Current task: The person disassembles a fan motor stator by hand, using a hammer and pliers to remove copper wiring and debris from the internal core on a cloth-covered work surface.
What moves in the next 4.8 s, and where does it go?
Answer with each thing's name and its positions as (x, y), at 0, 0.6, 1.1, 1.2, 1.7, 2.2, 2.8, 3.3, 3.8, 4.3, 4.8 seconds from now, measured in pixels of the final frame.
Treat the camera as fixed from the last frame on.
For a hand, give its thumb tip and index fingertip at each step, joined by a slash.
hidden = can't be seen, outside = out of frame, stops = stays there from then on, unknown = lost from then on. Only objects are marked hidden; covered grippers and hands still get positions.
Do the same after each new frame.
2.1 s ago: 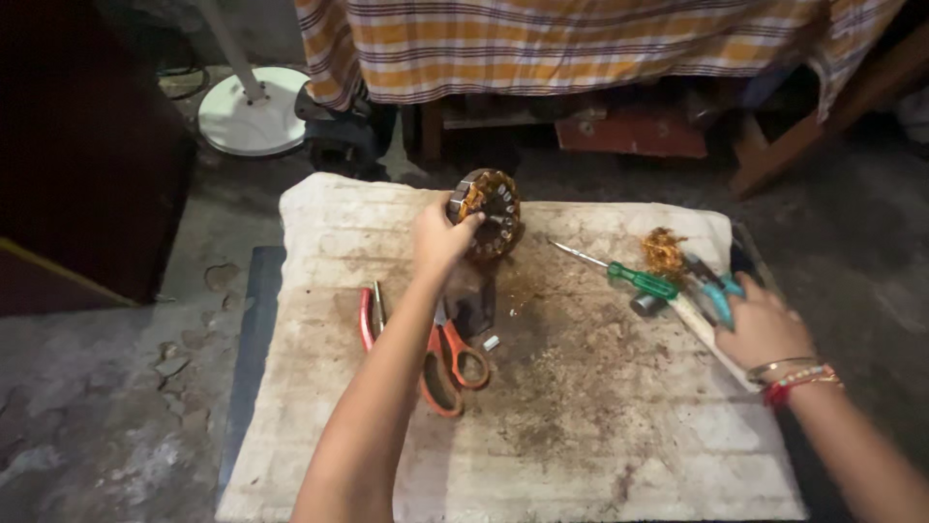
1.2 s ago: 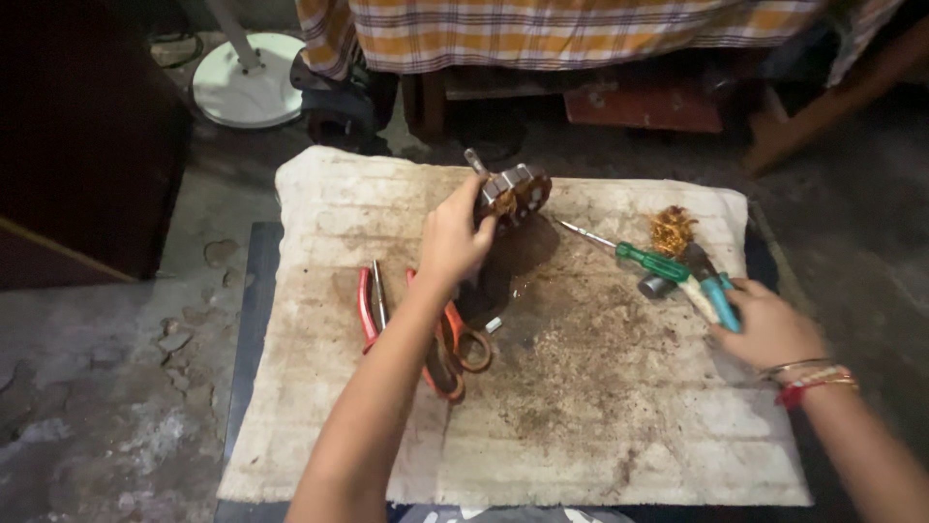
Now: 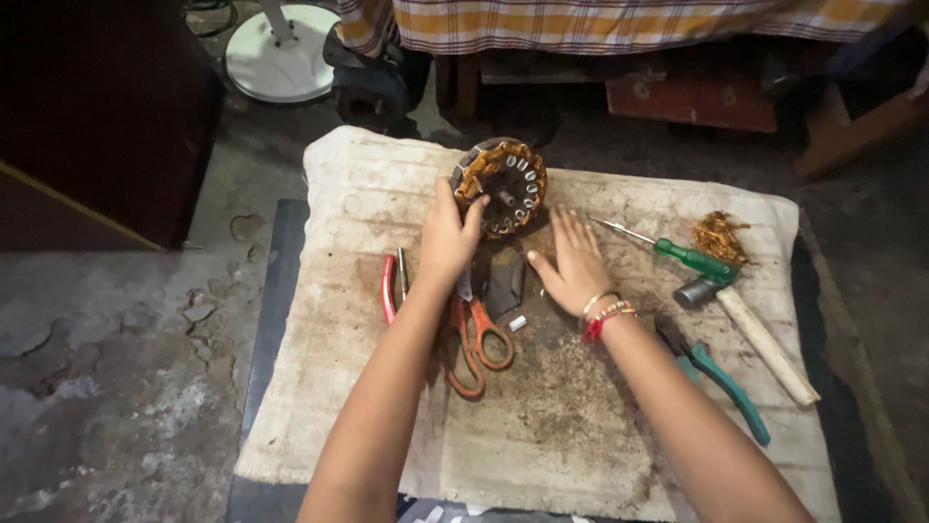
tangled bundle of copper wire: (718, 238) (718, 238) (718, 238) (718, 238) (718, 238) (718, 238) (718, 238) (712, 227) (654, 230) (585, 261) (584, 296)
right hand: (532, 251)/(558, 206) (521, 247)/(523, 228) (520, 237)/(524, 226) (548, 242)/(549, 231) (540, 285)/(526, 251) (625, 286)/(616, 278) (789, 221)/(768, 195) (696, 242)/(701, 216) (617, 240)/(644, 207) (602, 236)/(607, 208) (571, 314)/(570, 282)

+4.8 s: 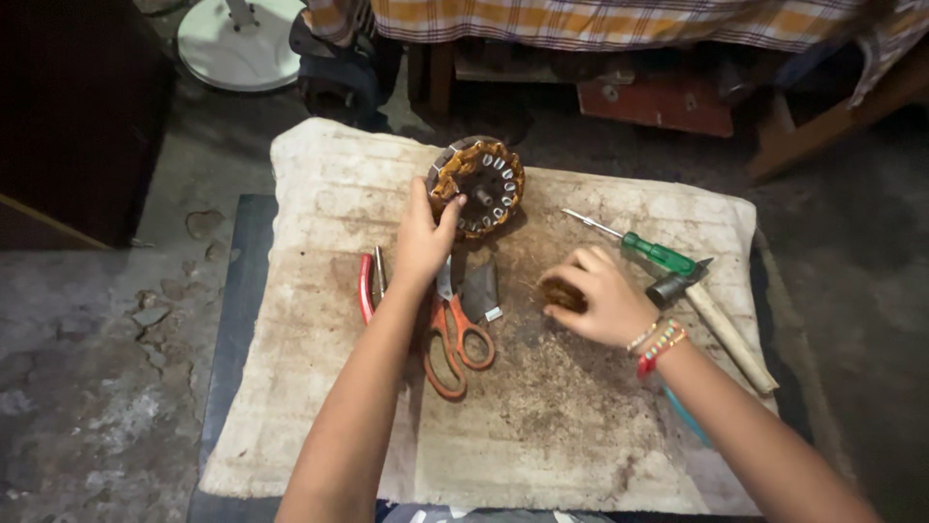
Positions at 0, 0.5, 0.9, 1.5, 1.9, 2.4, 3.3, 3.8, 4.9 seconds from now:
tangled bundle of copper wire: (563, 295) (541, 315) (542, 331) (569, 249) (526, 254) (527, 253) (549, 280) (532, 269) (573, 231)
right hand: (550, 312)/(549, 281) (527, 337)/(519, 302) (518, 327)/(535, 317) (563, 255)/(575, 224) (541, 276)/(513, 253) (511, 255)/(530, 254) (564, 267)/(574, 235) (511, 262)/(523, 261) (548, 227)/(548, 222)

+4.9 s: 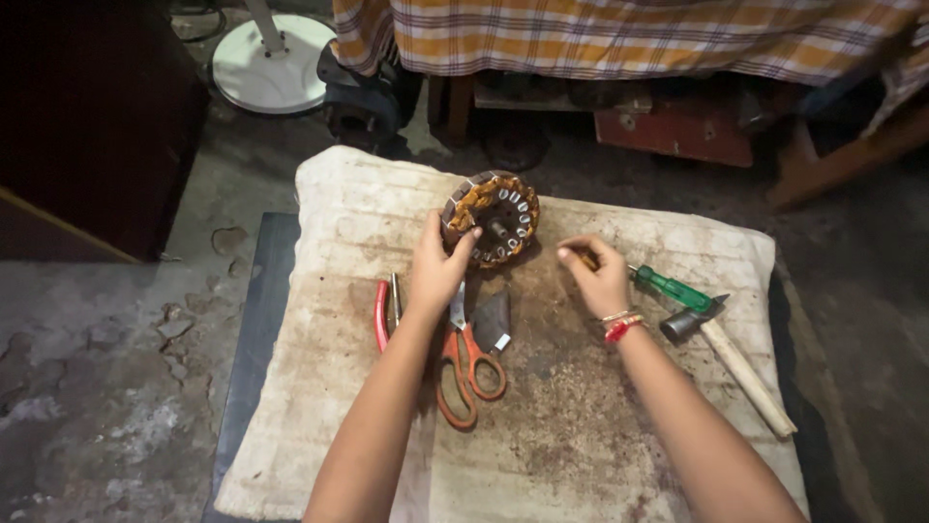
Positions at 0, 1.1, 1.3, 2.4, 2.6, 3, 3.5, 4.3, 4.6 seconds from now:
tangled bundle of copper wire: (586, 259) (582, 276) (581, 280) (572, 279) (573, 287) (567, 276) (565, 274) (578, 304) (581, 304)
right hand: (562, 253)/(561, 248) (562, 226)/(570, 234) (589, 238)/(587, 233) (549, 277)/(569, 274) (551, 289)/(569, 272) (550, 272)/(568, 271) (550, 269)/(566, 271) (588, 293)/(582, 282) (514, 361)/(520, 343)

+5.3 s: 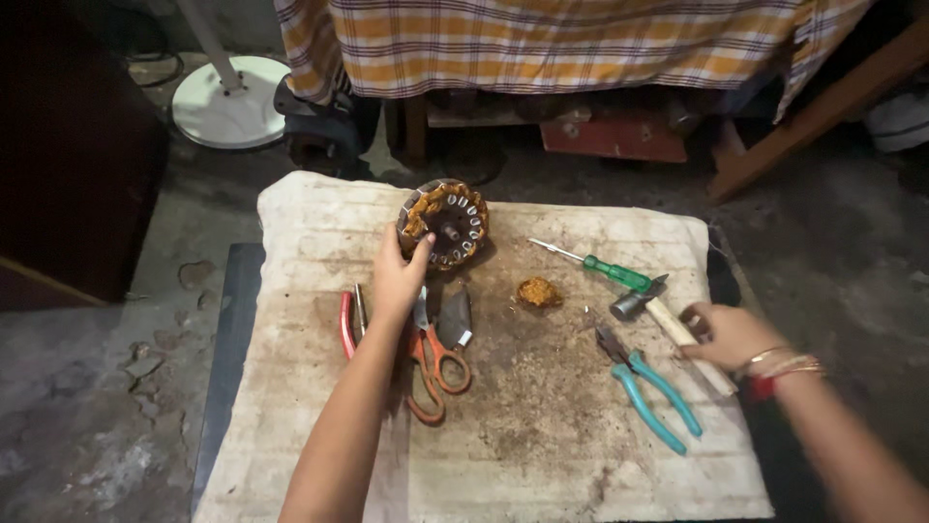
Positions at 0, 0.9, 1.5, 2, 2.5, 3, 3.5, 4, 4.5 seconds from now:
hammer with pale wooden handle: (674, 328) (628, 278) (692, 203) (584, 278) (550, 313) (629, 238) (542, 311) (577, 286) (624, 241)
right hand: (678, 344)/(688, 316) (620, 313)/(633, 255) (675, 257)/(704, 198) (592, 308)/(589, 265) (578, 329)/(567, 299) (631, 291)/(645, 234) (566, 349)/(561, 301) (588, 322)/(583, 291) (636, 300)/(646, 253)

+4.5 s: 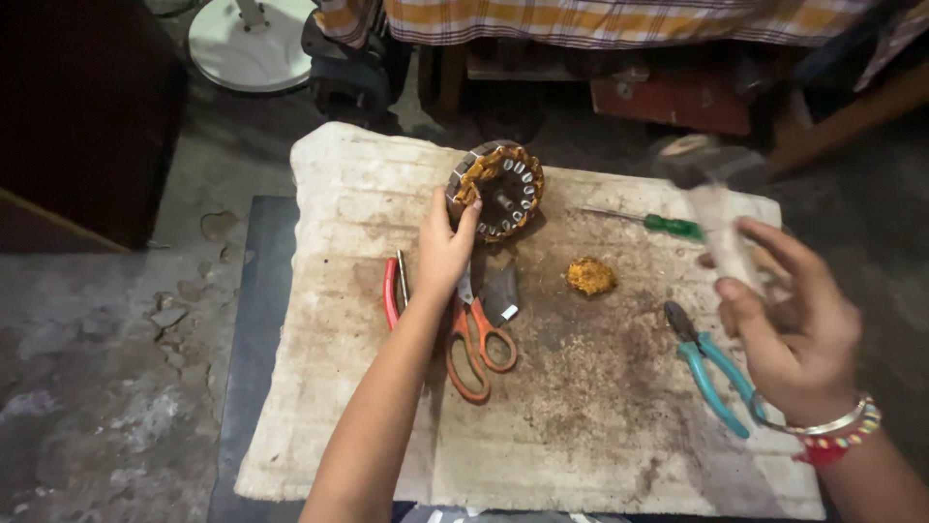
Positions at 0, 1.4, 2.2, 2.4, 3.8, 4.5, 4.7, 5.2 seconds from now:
hammer with pale wooden handle: (721, 225) (743, 268) (640, 321) (643, 283) (670, 267) (644, 275) (750, 271) (687, 261)
right hand: (725, 293)/(748, 240) (677, 348)/(680, 340) (614, 364)/(620, 361) (661, 343)/(653, 339) (693, 330)/(694, 327) (672, 369)/(664, 356) (687, 363)/(690, 344) (709, 308)/(686, 336)

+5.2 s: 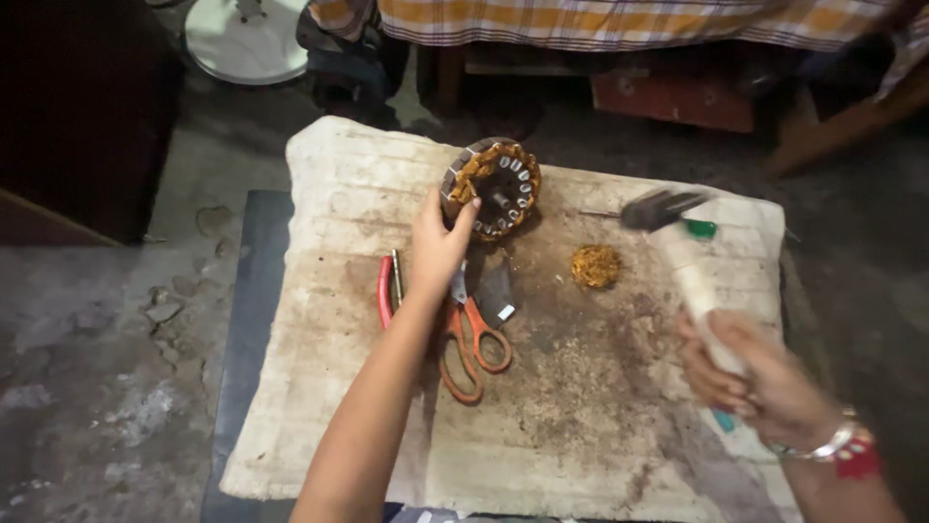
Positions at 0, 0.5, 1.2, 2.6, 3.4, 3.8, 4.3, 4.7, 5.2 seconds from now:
tangled bundle of copper wire: (594, 266) (602, 275) (588, 237) (598, 241) (585, 249) stops
hammer with pale wooden handle: (688, 269) (790, 255) (717, 249) (678, 240) (681, 241) (620, 268) (631, 260) (686, 224) (651, 282)
left hand: (472, 202)/(455, 193) (577, 277)/(584, 233) (574, 250)/(569, 217) (576, 257)/(567, 229) (551, 253)/(557, 222) (540, 245)/(548, 208) (530, 239)/(539, 209) (524, 244)/(539, 227) (520, 237)/(530, 230)
right hand: (710, 317)/(685, 345) (758, 325)/(741, 322) (702, 311)/(723, 238) (663, 280)/(689, 217) (661, 287)/(690, 226) (628, 304)/(625, 265) (615, 290)/(610, 282) (680, 274)/(670, 269) (659, 300)/(650, 307)

